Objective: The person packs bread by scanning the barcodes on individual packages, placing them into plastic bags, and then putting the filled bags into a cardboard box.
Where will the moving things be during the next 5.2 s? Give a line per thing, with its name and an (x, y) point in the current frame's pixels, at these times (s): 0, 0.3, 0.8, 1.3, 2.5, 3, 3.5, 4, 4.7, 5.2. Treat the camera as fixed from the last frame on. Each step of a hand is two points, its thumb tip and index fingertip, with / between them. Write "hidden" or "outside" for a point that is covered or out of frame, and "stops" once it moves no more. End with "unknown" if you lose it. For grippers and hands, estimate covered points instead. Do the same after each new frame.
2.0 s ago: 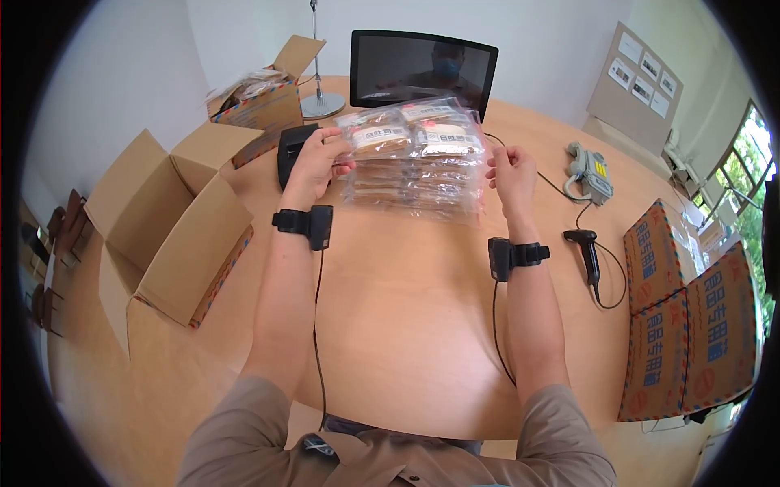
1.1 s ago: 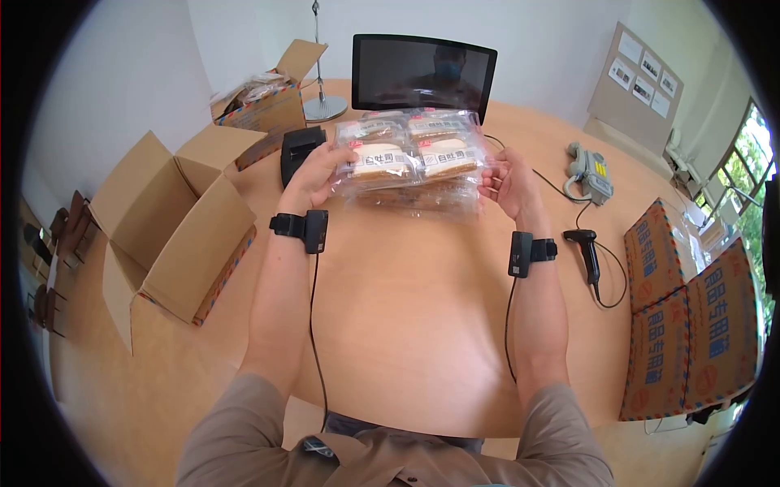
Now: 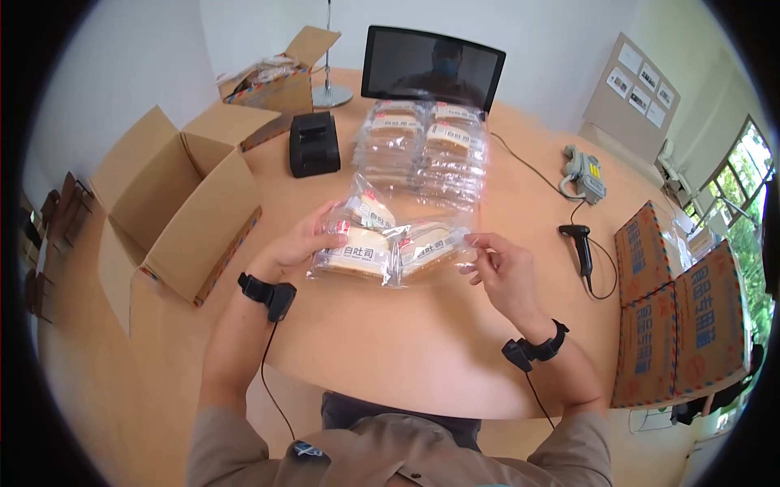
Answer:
clear plastic zip bag: (392, 241) (387, 259) (395, 267) (391, 265) (372, 267) (383, 269) (388, 264) (389, 272) (405, 261) (402, 271)
open plain cardboard box: (180, 205) (180, 205) (180, 205) (180, 205) (214, 216) (231, 217) stops
pair of wrapped toast slices: (433, 243) (418, 264) (417, 266) (417, 266) (400, 271) (406, 271) (418, 266) (432, 276) (346, 105) (250, 229)
wrapped toast slice: (356, 253) (335, 268) (340, 283) stops
wrapped toast slice: (370, 209) (356, 229) (340, 235) stops
left hand: (345, 239)/(345, 201) (335, 257)/(337, 219) (358, 272)/(366, 231) (368, 287)/(377, 246) (237, 241)/(223, 236) (326, 257)/(319, 221) (405, 292)/(403, 234) (392, 278)/(393, 237) stops
right hand: (480, 251)/(468, 240) (456, 300)/(446, 292) (464, 258)/(464, 252) (436, 259)/(460, 229) (427, 261)/(438, 249) (425, 256)/(433, 251) (437, 250)/(448, 239) (449, 252)/(451, 246) (354, 53)/(368, 41) (241, 205)/(253, 198)

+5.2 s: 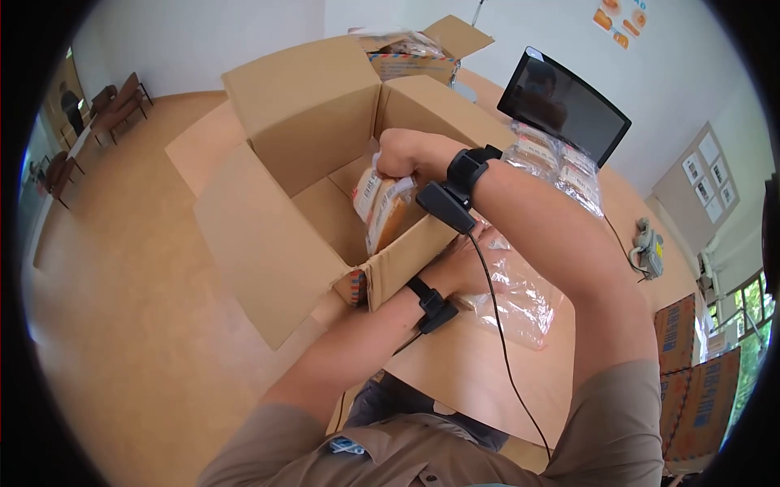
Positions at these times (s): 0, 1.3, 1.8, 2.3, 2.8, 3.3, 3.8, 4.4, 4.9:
pair of wrapped toast slices: (384, 201) (399, 192) stops
wrapped toast slice: (545, 256) (545, 256) (545, 256) (545, 256) (545, 256) (545, 256) (545, 256) (545, 256) (535, 270)
left hand: (501, 292)/(509, 255) (496, 271)/(500, 243) stops
right hand: (381, 172)/(392, 169) (558, 302)/(553, 317) (567, 309)/(555, 303) (544, 306)/(530, 294) (541, 296)/(534, 295) (519, 282)/(518, 294) (515, 287)/(511, 292) (516, 281)/(511, 288) (515, 293)/(515, 292)

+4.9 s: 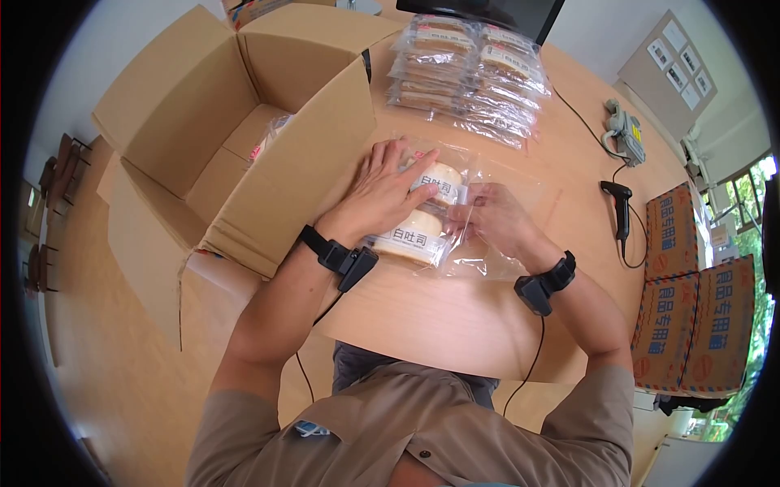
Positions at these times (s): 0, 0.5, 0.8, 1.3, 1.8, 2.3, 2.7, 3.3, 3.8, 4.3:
clear plastic zip bag: (457, 217) (453, 221) (458, 222) (446, 226) (454, 230) (453, 241) (450, 226) (466, 229) (459, 224) (459, 218)
wrapped toast slice: (413, 236) (442, 243) (443, 244) (512, 241) (230, 45) (257, 171) (247, 180) stops
wrapped toast slice: (436, 184) (453, 184) (452, 184) (451, 184) (451, 184) (451, 184) (451, 184) (451, 184) (454, 185) (540, 193)
left hand: (429, 189)/(435, 152) (426, 189)/(431, 152) (438, 212)/(456, 176) (433, 203)/(451, 175) (432, 206)/(448, 174) (431, 197)/(437, 169) (429, 195)/(430, 158) (428, 194)/(436, 163) (431, 198)/(437, 162) (431, 216)/(435, 163)
right hand: (450, 211)/(451, 209) (479, 210)/(482, 209) (479, 211)/(481, 208) (552, 212)/(542, 211) outside (278, 124)/(274, 128) (333, 77)/(341, 81) (539, 228)/(528, 232) (483, 193)/(480, 202) (575, 194)/(566, 192)

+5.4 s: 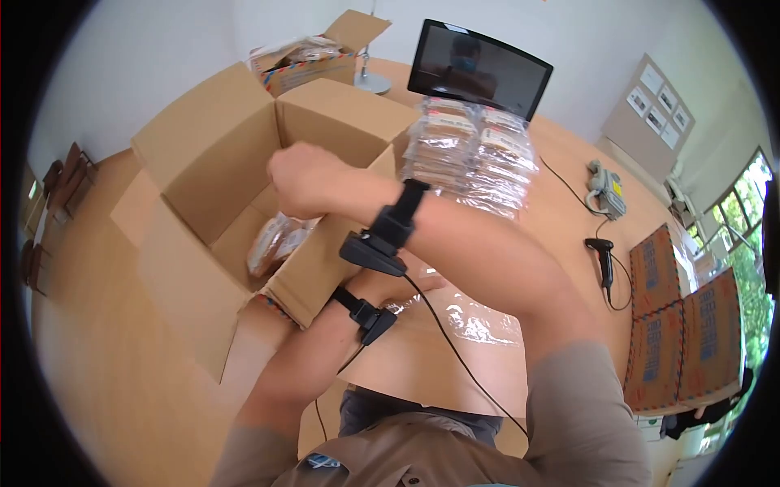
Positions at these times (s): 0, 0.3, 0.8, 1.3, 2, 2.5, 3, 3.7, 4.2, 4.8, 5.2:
clear plastic zip bag: (463, 304) (470, 285) (470, 285) (470, 285) (470, 285) hidden hidden hidden hidden hidden hidden
clear plastic zip bag: (475, 128) (475, 128) (471, 128) (490, 150) (500, 198) (458, 277) (459, 281) (462, 282) (467, 282) (467, 301) (467, 303)
wrapped toast slice: (274, 243) (249, 234) stops
wrapped toast slice: hidden hidden (503, 123) (526, 143) (539, 185) (504, 256) (497, 259) (497, 258) (532, 186) (281, 233) (287, 239)
wrapped toast slice: (505, 144) (505, 144) (501, 142) (528, 168) (535, 226) (493, 305) (490, 313) stops
wrapped toast slice: hidden hidden (446, 109) (470, 120) (478, 166) (443, 236) stops
wrapped toast slice: (448, 124) (448, 124) (441, 122) (468, 142) (474, 210) (439, 281) stops
left hand: (444, 283)/(445, 245) (441, 283)/(441, 236) (440, 283)/(439, 235) (438, 278)/(438, 230) (423, 198)/(430, 199) (434, 250)/(427, 216) (432, 267)/(423, 223) (453, 290)/(457, 243) (452, 287)/(452, 240) (451, 287)/(450, 246) (456, 293)/(454, 268)
right hand: (289, 199)/(295, 191) (493, 94)/(495, 110) (526, 155)/(527, 166) (556, 173)/(549, 177) (556, 221)/(552, 220) (518, 296)/(506, 278) (550, 277)/(544, 285) (518, 264)/(517, 265) (575, 170)/(571, 158) (288, 200)/(291, 194) (304, 180)/(310, 169)

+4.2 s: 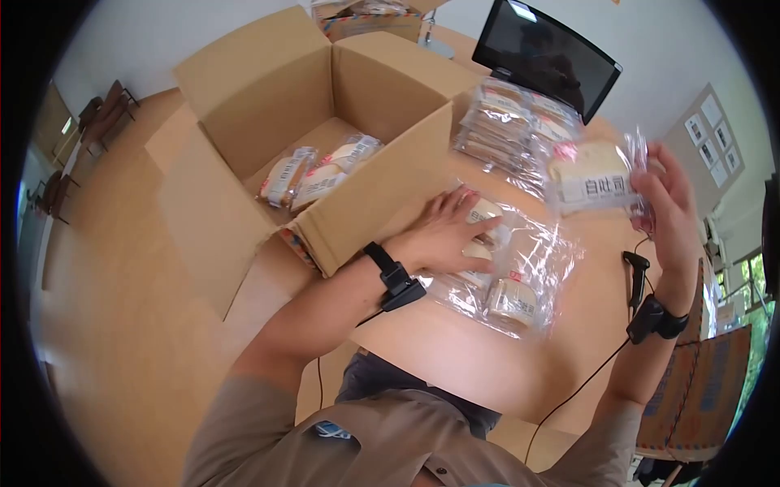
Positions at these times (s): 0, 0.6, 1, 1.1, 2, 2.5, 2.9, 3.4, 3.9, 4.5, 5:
clear plastic zip bag: (502, 265) (498, 285) (500, 287) (499, 283) (506, 271) (501, 268) (499, 292) (495, 291) (505, 267) stops
wrapped toast slice: (594, 177) (322, 174) (327, 181) (327, 181) (327, 181) (327, 181) (327, 181) hidden hidden hidden hidden
wrapped toast slice: (517, 302) (517, 302) (517, 302) (517, 302) (512, 306) (626, 218) (321, 128) (298, 201) stops
left hand: (488, 267)/(497, 218) (487, 267)/(494, 224) (491, 273)/(493, 248) (489, 268)/(496, 227) (487, 268)/(499, 220) (486, 264)/(496, 217) (483, 259)/(487, 210) (484, 263)/(487, 219) (482, 244)/(492, 213) stops
right hand: (638, 171)/(636, 158) (335, 143)/(339, 138) (356, 123)/(364, 114) (420, 127)/(419, 117) (536, 304)/(541, 300) (648, 213)/(653, 211) (346, 98)/(346, 93) (364, 130)/(356, 121) (578, 279)/(572, 284) (551, 274)/(546, 270) (530, 273)/(522, 267)

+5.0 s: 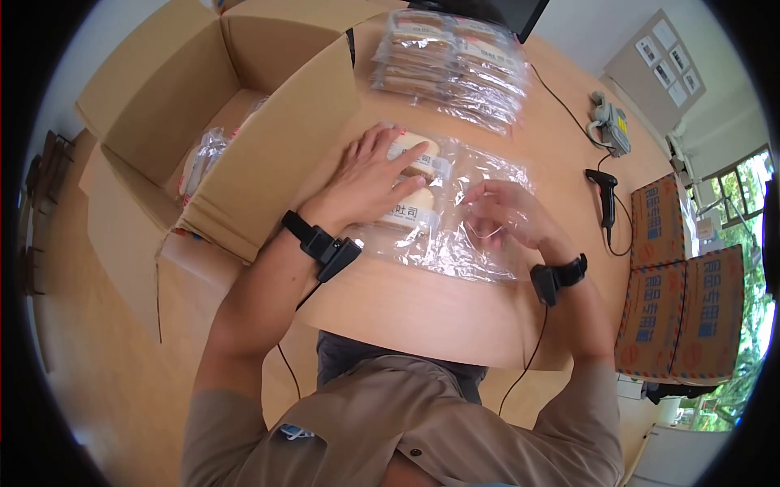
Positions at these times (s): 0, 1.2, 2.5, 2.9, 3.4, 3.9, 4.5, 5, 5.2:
clear plastic zip bag: (451, 207) (445, 204) (447, 207) (450, 208) (441, 204) (440, 207) (442, 212) (449, 237) (453, 241)
wrapped toast slice: (417, 156) (579, 38) (205, 152) (205, 152) (205, 152) (205, 152) (205, 152) hidden hidden
wrapped toast slice: (408, 207) (408, 207) (408, 207) (408, 207) (408, 207) (437, 211) (544, 44) (197, 164) (200, 165)
left hand: (417, 183)/(425, 147) (418, 187)/(415, 145) (418, 181)/(416, 144) (415, 184)/(414, 148) (416, 181)/(415, 144) (414, 182)/(414, 144) (417, 215)/(427, 160) (415, 216)/(416, 162) (418, 217)/(418, 161)
right hand: (480, 207)/(470, 202) (649, 71)/(622, 49) (538, 149)/(534, 155) (504, 215)/(501, 226) (468, 204)/(454, 194) (475, 201)/(474, 202) (651, 43)/(624, 27) (202, 121)/(204, 117) (212, 111)/(218, 101)

